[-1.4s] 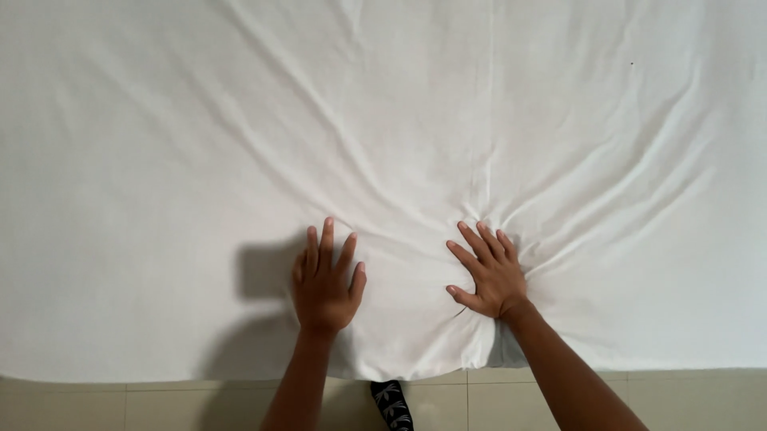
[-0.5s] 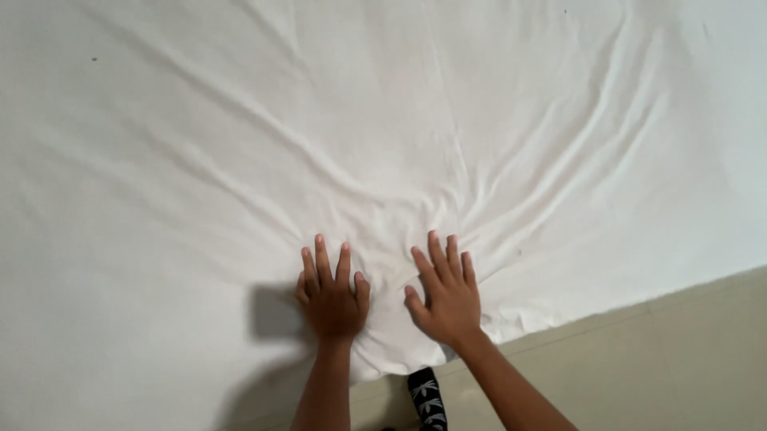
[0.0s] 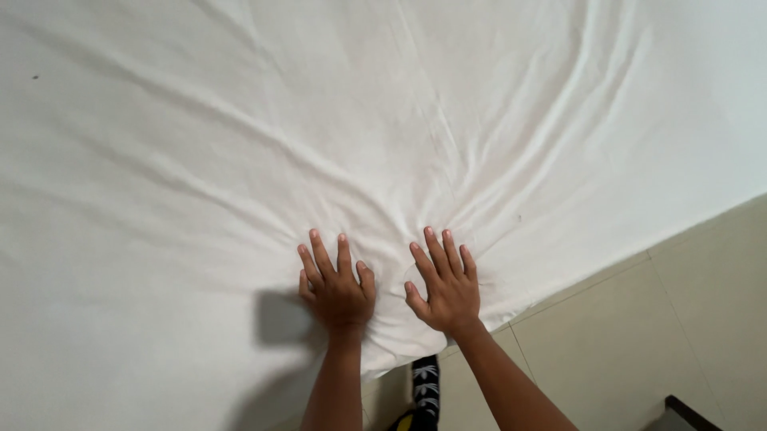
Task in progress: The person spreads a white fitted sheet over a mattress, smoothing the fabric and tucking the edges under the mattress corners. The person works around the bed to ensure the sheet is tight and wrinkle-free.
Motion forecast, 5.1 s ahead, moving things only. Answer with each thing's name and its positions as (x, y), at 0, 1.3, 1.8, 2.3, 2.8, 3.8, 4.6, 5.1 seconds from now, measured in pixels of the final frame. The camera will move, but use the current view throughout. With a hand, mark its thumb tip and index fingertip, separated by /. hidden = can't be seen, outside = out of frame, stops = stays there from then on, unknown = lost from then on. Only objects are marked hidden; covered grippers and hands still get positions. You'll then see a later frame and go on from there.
white bed sheet: (348, 162) (351, 159) (355, 172) (354, 176) (344, 162) (309, 154) (341, 162) (293, 181)
left hand: (357, 263)/(339, 236) (390, 267)/(383, 233) (407, 293)/(407, 256) (408, 298)/(403, 259) (386, 344)/(406, 314) (337, 352)/(344, 325) (344, 364)/(349, 337) (285, 398)/(295, 376)
right hand: (411, 279)/(415, 242) (432, 274)/(456, 241) (405, 351)/(432, 289) (422, 333)/(420, 301) (432, 329)/(428, 302) (374, 349)/(369, 318) (377, 353)/(379, 327) (350, 386)/(353, 358)

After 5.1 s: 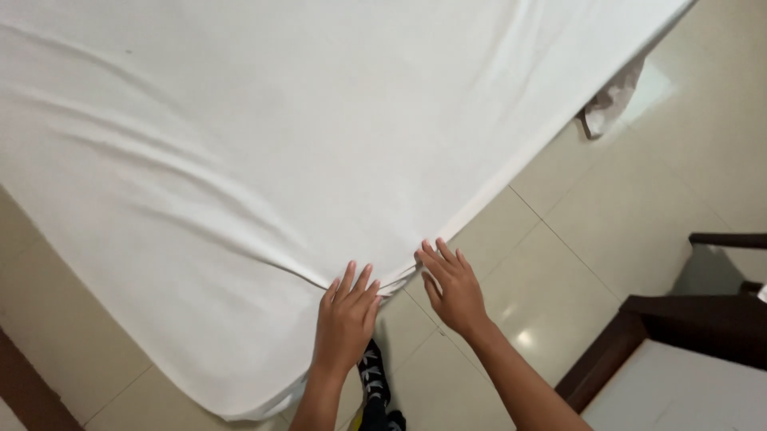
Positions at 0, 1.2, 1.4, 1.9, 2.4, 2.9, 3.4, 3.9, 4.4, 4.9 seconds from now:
white bed sheet: (318, 126) (234, 161) (234, 163) (203, 186) (160, 215) (183, 220) (192, 222) (156, 224) (112, 290) (23, 365)
left hand: (378, 300)/(378, 284) (251, 353)/(222, 315) (254, 352)/(225, 316) (223, 356)/(220, 328) outside/(193, 406) outside/(216, 396) outside/(207, 399) (212, 423)/(187, 382) (204, 430)/(181, 393) outside/(128, 415)
right hand: (424, 275)/(418, 252) (269, 339)/(274, 294) (273, 334)/(277, 294) (263, 336)/(260, 302) outside/(226, 384) (234, 410)/(249, 363) (232, 408)/(247, 364) (216, 384)/(230, 345) (210, 393)/(217, 362) outside/(173, 400)

